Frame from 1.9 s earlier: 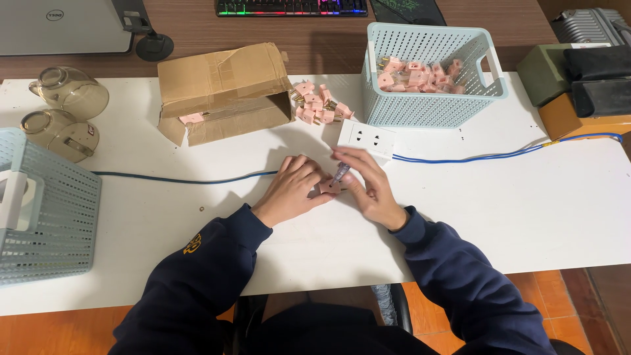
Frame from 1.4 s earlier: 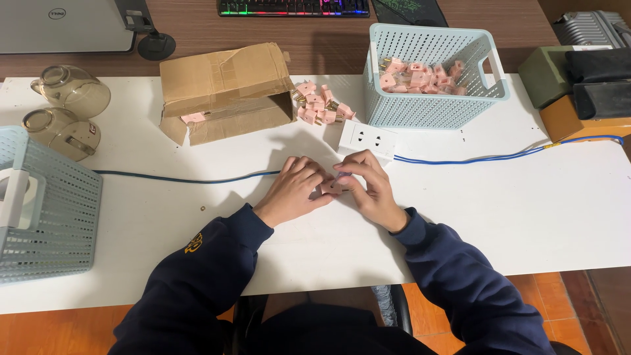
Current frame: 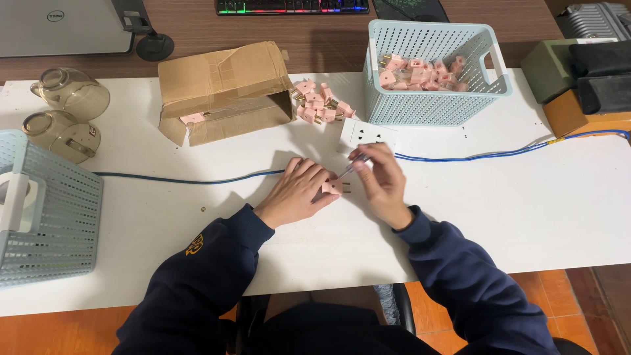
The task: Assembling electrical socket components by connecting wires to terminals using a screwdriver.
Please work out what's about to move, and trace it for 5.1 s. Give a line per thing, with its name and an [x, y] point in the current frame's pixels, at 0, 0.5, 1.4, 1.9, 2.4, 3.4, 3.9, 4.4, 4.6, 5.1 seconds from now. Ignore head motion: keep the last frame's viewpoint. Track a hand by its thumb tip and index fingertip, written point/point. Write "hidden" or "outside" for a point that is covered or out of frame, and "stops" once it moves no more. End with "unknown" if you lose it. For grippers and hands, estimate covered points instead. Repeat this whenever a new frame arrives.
clear-handled screwdriver: [353, 165] [377, 148] [358, 191] [334, 189] [354, 175] [350, 183] [359, 181] [366, 170] [365, 158] [353, 161]
pink plug base: [332, 187] [333, 183] [300, 154] [300, 155] [306, 160] [329, 188] stops
pink plug cover: [332, 185] [334, 179] [300, 151] [298, 152] [305, 157] [331, 186] [335, 176] [343, 166] stops
brass plug pin: [346, 183] [344, 180] [311, 144] [309, 145] [315, 152] hidden hidden [338, 180] [340, 181] hidden
left hand: [335, 196]/[331, 181] [335, 183]/[337, 174] [290, 145]/[294, 129] [289, 144]/[292, 130] [297, 149]/[303, 137] [328, 195]/[329, 172] [326, 196]/[329, 171] [331, 197]/[332, 175] [333, 194]/[331, 178] [333, 194]/[329, 181]
right hand: [358, 164]/[358, 146] [385, 143]/[392, 119] [337, 190]/[332, 188] [317, 182]/[312, 178] [334, 166]/[328, 160] [335, 197]/[337, 179] [341, 182]/[341, 178] [348, 169]/[355, 166] [354, 160]/[348, 151] [353, 163]/[347, 146]

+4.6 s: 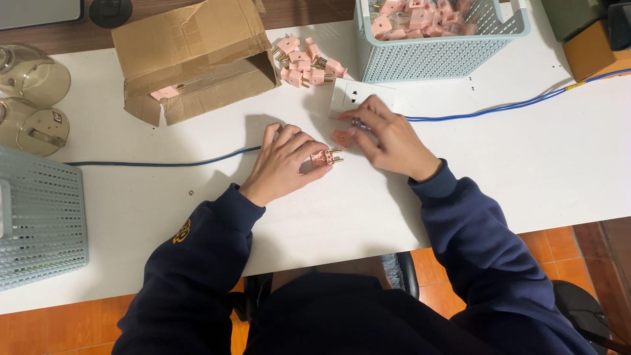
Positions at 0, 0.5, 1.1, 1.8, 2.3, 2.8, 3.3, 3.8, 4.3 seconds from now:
clear-handled screwdriver: [361, 124] [347, 129] [341, 135] [341, 137] stops
right hand: [349, 128]/[342, 118] [348, 132]/[340, 113] [339, 142]/[333, 124] [339, 143]/[333, 121] [339, 141]/[333, 125] [342, 141]/[327, 128] [343, 140]/[328, 125] [336, 146]/[329, 132] [340, 141]/[331, 123]

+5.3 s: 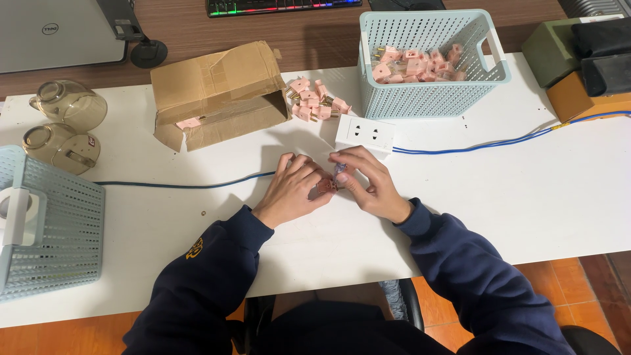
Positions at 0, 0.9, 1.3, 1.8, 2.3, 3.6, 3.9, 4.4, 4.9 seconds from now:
clear-handled screwdriver: [339, 171] [340, 171] [339, 166] [348, 161] [357, 149] [344, 147] [355, 146] [346, 145] [335, 151]
pink plug cover: hidden hidden hidden hidden [344, 165] [326, 160] [321, 163] stops
left hand: [334, 192]/[325, 179] [333, 192]/[325, 179] [335, 192]/[323, 181] [335, 191]/[326, 179] [287, 164]/[288, 155] [320, 192]/[316, 187] [321, 192]/[319, 180] [287, 164]/[287, 156] [288, 170]/[290, 159]
right hand: [339, 175]/[331, 156] [338, 175]/[332, 155] [335, 174]/[331, 151] [352, 165]/[353, 138] [364, 149]/[367, 125] [349, 150]/[355, 137] [356, 147]/[367, 133] [353, 152]/[354, 149] [346, 161]/[345, 155]

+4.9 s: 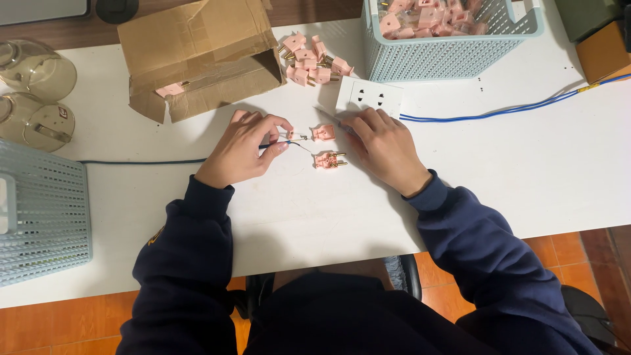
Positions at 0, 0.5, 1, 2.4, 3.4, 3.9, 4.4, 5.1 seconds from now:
brass plug pin: [339, 154] hidden hidden hidden [340, 153] [339, 153] [332, 144] [323, 150]
left hand: [286, 144]/[288, 131] [294, 154]/[301, 152] [300, 152]/[305, 150] [303, 146]/[309, 141] [320, 168]/[310, 162] [320, 168]/[309, 162] [323, 168]/[309, 153] [316, 150]/[308, 153]
right hand: [350, 132]/[349, 126] [321, 153]/[320, 134] [318, 156]/[319, 149] [328, 148]/[332, 145] [339, 156]/[343, 151] [338, 158]/[337, 151] [336, 148]/[336, 142] [328, 153]/[325, 148]

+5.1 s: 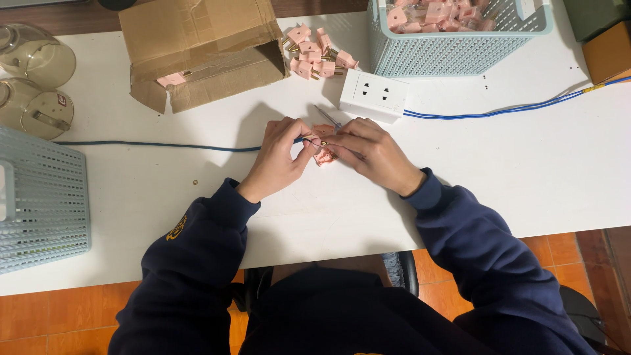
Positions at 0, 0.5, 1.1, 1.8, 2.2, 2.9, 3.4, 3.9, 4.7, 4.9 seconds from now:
brass plug pin: [324, 144] [340, 126] [341, 131] [338, 134] [337, 134] [331, 138] [332, 142] [332, 142] stops
left hand: [318, 144]/[309, 147] [323, 169]/[313, 150] [323, 153]/[310, 144] [316, 137]/[308, 141] [316, 139]/[309, 144] [316, 142]/[310, 147] [325, 161]/[315, 147] [321, 164]/[320, 139] [320, 160]/[323, 146] [320, 160]/[325, 146]
right hand: [330, 147]/[327, 142] [342, 130]/[341, 123] [341, 133]/[340, 127] [338, 135]/[338, 129] [338, 136]/[336, 130] [333, 142]/[332, 135] [333, 145]/[331, 138] [333, 147]/[332, 140] [339, 148]/[336, 145] [338, 148]/[337, 146]

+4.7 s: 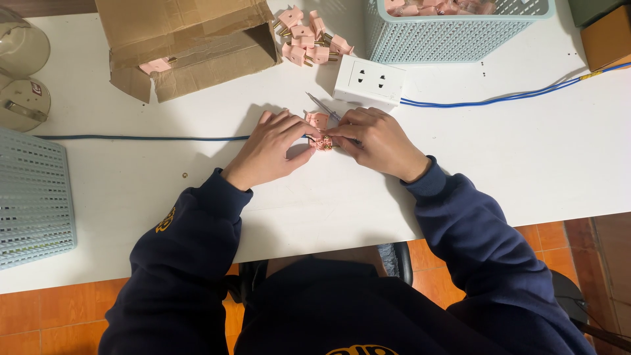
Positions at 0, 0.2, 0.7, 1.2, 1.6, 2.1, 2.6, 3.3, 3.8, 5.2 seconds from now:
clear-handled screwdriver: [332, 113] [332, 113] [332, 114] [332, 113] [333, 111] [339, 115] [367, 101] [351, 114] [353, 116] [338, 119]
right hand: [334, 139]/[332, 136] [334, 138]/[333, 136] [336, 141]/[337, 141] [335, 142]/[338, 142] [333, 140]/[336, 138] [353, 126]/[358, 120] [365, 101]/[365, 84] [359, 114]/[351, 83] [361, 117]/[350, 84] [343, 121]/[337, 99]

